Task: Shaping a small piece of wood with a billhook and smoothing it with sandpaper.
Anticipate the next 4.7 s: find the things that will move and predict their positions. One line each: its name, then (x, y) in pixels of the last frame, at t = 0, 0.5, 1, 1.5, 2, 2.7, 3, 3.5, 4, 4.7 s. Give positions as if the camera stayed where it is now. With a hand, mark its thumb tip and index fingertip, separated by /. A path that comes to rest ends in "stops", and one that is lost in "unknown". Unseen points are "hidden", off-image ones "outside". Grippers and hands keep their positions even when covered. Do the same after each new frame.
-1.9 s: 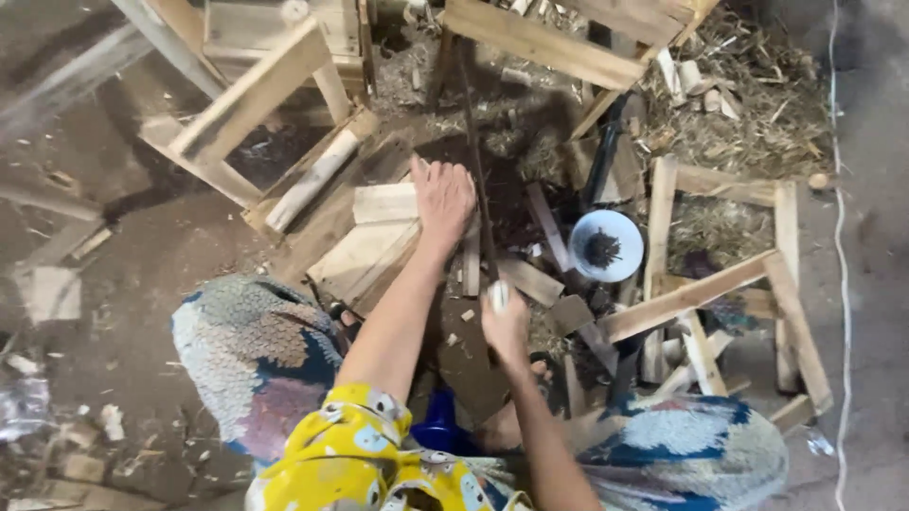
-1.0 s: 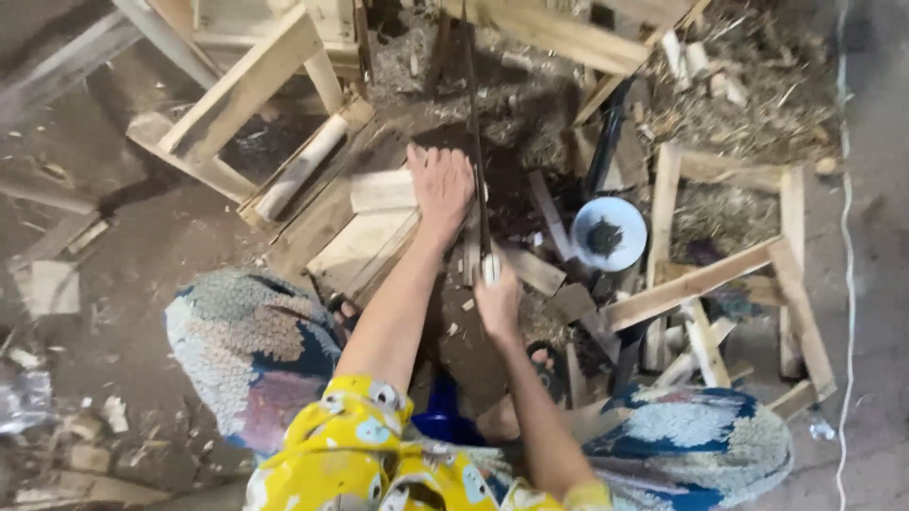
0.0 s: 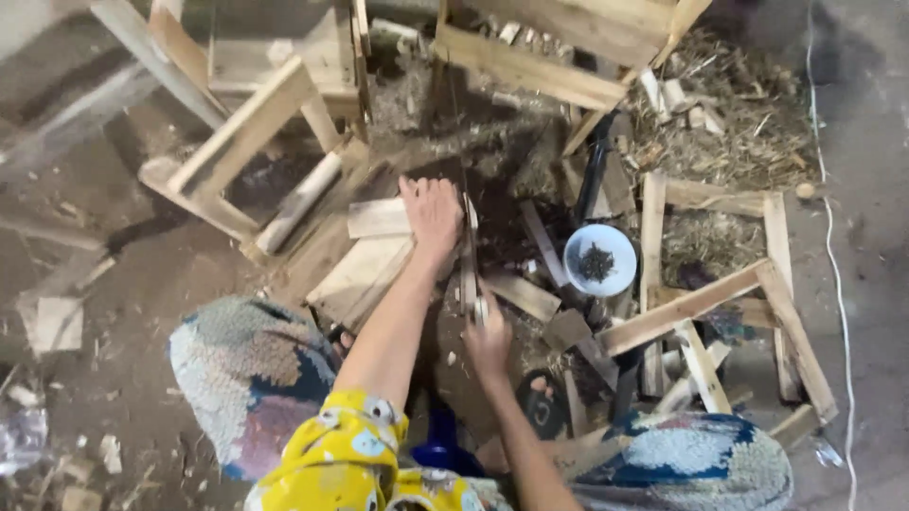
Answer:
hand saw with black and white handle: (469, 213) (483, 226) (485, 228) (479, 221) (478, 195) (496, 244) (509, 253) (495, 268) (500, 254) (488, 229)
small flat pale wood piece: (408, 214) (411, 207) (413, 215) (413, 219) (417, 212) (410, 212) (413, 220) (480, 214) (477, 214) (417, 225)
left hand: (450, 183)/(445, 192) (463, 187)/(453, 192) (464, 189)/(452, 195) (463, 190)/(451, 197) (463, 190)/(453, 194) (455, 183)/(447, 190) (464, 190)/(452, 197) (510, 195)/(486, 213) (495, 191)/(487, 186) (467, 197)/(457, 202)
right hand: (466, 309)/(479, 281) (475, 321)/(482, 316) (487, 327)/(498, 305) (487, 316)/(493, 285) (482, 302)/(491, 271) (498, 346)/(515, 323) (505, 332)/(518, 306) (492, 336)/(510, 307) (492, 327)/(509, 301) (495, 322)/(506, 306)

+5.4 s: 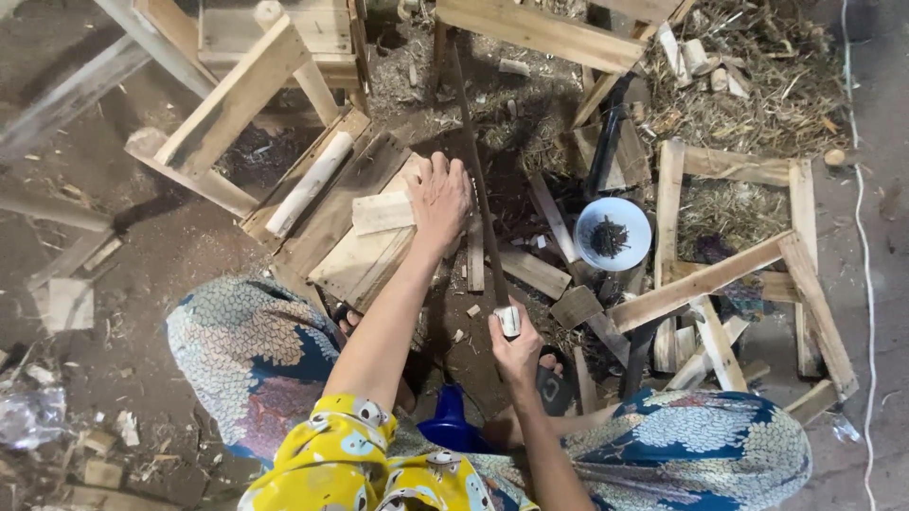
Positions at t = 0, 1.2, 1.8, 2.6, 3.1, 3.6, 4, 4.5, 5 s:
hand saw with black and white handle: (486, 220) (477, 184) (489, 251) (478, 192) (478, 221) (483, 231) (484, 222) (511, 210) (529, 208)
small flat pale wood piece: (412, 209) (414, 203) (414, 208) (411, 204) (411, 204) (416, 200) (415, 192) stops
left hand: (465, 172)/(456, 178) (460, 170)/(453, 171) (460, 174)/(453, 173) (462, 172)/(452, 172) (460, 166)/(452, 179) (462, 167)/(454, 181) (458, 160)/(450, 172) (475, 206)/(466, 168) (456, 182)/(462, 176)
right hand: (492, 316)/(503, 297) (483, 292)/(493, 280) (485, 345)/(498, 324) (479, 294)/(489, 281) (477, 321)/(489, 294) (478, 320)/(490, 299) (480, 328)/(486, 308) (490, 310)/(495, 306) (506, 310)/(511, 303)

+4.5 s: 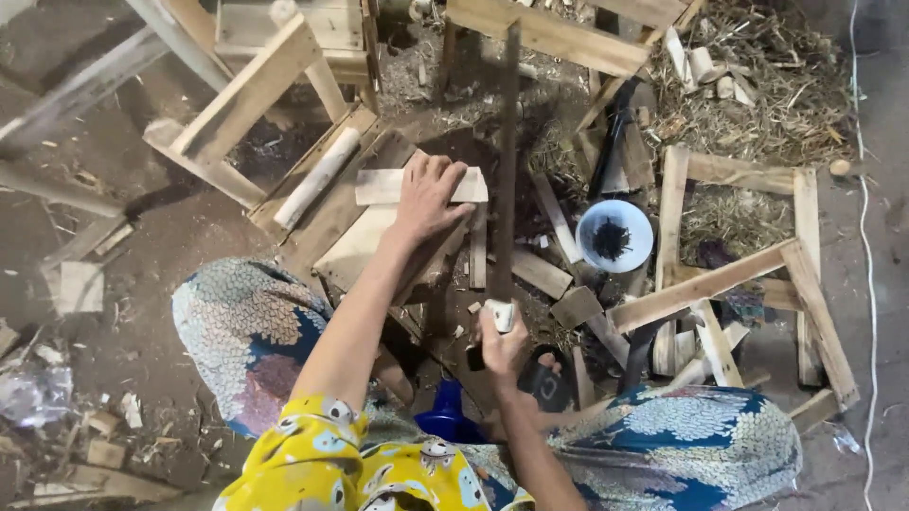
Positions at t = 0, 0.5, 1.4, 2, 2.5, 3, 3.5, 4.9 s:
hand saw with black and white handle: (506, 210) (524, 208) (483, 217) (481, 231) (475, 223) (473, 193) (477, 215) (476, 224)
small flat pale wood piece: (420, 186) (419, 188) (410, 201) (408, 203) (407, 205) (408, 206) (410, 211) (406, 213)
left hand: (471, 206)/(462, 169) (453, 182)/(459, 177) (462, 183)/(460, 178) (461, 183)/(449, 179) (458, 181)/(450, 177) (460, 182)/(449, 179) stops
right hand: (484, 307)/(489, 304) (500, 307)/(506, 301) (479, 317)/(490, 299) (485, 331)/(492, 303) (483, 318)/(489, 290) (480, 300)/(485, 273) (480, 318)/(485, 293) (485, 321)/(501, 298)

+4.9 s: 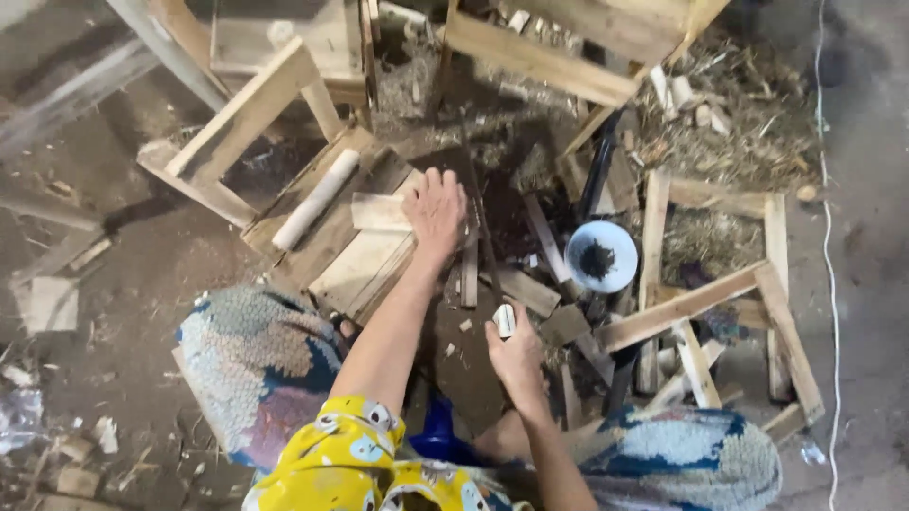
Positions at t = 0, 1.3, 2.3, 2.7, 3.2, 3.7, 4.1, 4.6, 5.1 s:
hand saw with black and white handle: (483, 227) (498, 216) (490, 221) (487, 212) (488, 240) (485, 262) (484, 262) (484, 244) (483, 227)
right hand: (490, 325)/(505, 302) (491, 316)/(511, 279) (488, 338)/(497, 295) (484, 331)/(491, 288) (485, 349)/(494, 306) (487, 378)/(499, 334) (484, 376)/(497, 333) (483, 354)/(495, 316) (484, 346)/(496, 297)

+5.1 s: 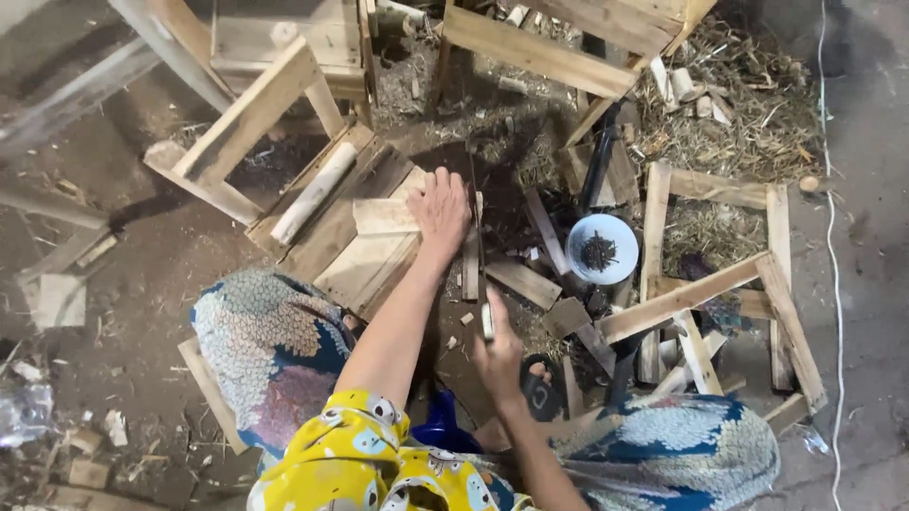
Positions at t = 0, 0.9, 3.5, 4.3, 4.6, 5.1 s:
hand saw with black and white handle: (479, 224) (534, 238) (522, 261) stops
small flat pale wood piece: (415, 214) (420, 203) (427, 207) (464, 234) (474, 240) (442, 236)
left hand: (455, 186)/(454, 187) (480, 184)/(473, 184) (483, 185)/(479, 187) (530, 223)/(532, 215) (532, 237)/(525, 236) (497, 212)/(494, 212)
right hand: (482, 344)/(493, 295) (520, 313)/(535, 278) outside/(650, 478) (534, 241)/(537, 243) (539, 242)/(537, 245) (526, 270)/(536, 253)

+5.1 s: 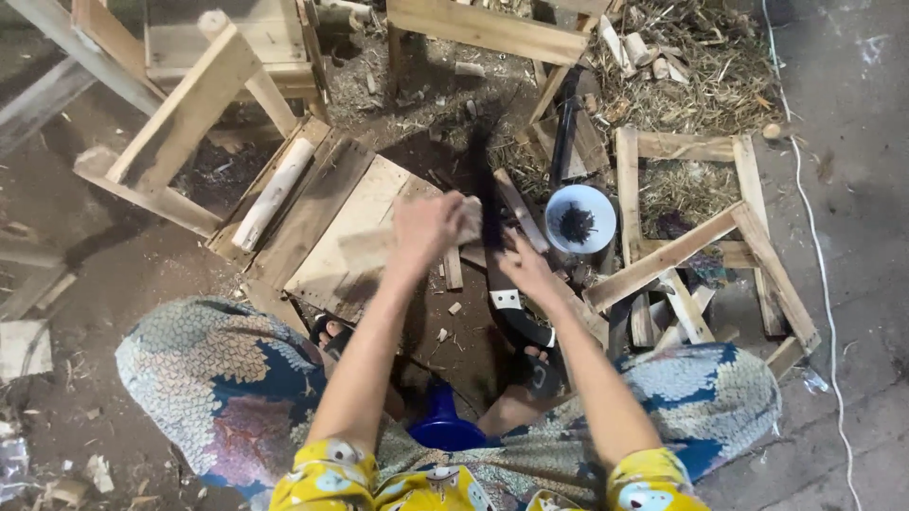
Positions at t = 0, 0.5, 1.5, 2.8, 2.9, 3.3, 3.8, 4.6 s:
hand saw with black and white handle: (493, 248) (485, 238) (444, 229) (435, 211) (433, 212) (434, 199) (436, 220) (433, 221)
small flat pale wood piece: (409, 237) (383, 211) (373, 215) (363, 210) stops
left hand: (462, 207)/(460, 207) (430, 182)/(428, 180) (412, 179)/(411, 178) (415, 176)/(403, 173) (411, 177)/(401, 172) (414, 184)/(409, 177) (408, 177)/(406, 174) (409, 176)/(407, 174)
right hand: (500, 262)/(508, 243) (498, 324)/(516, 306) (464, 344)/(473, 339) (449, 322)/(456, 323) (448, 320)/(454, 323) (454, 316)/(466, 297) (458, 331)/(476, 298) (453, 328)/(465, 298)

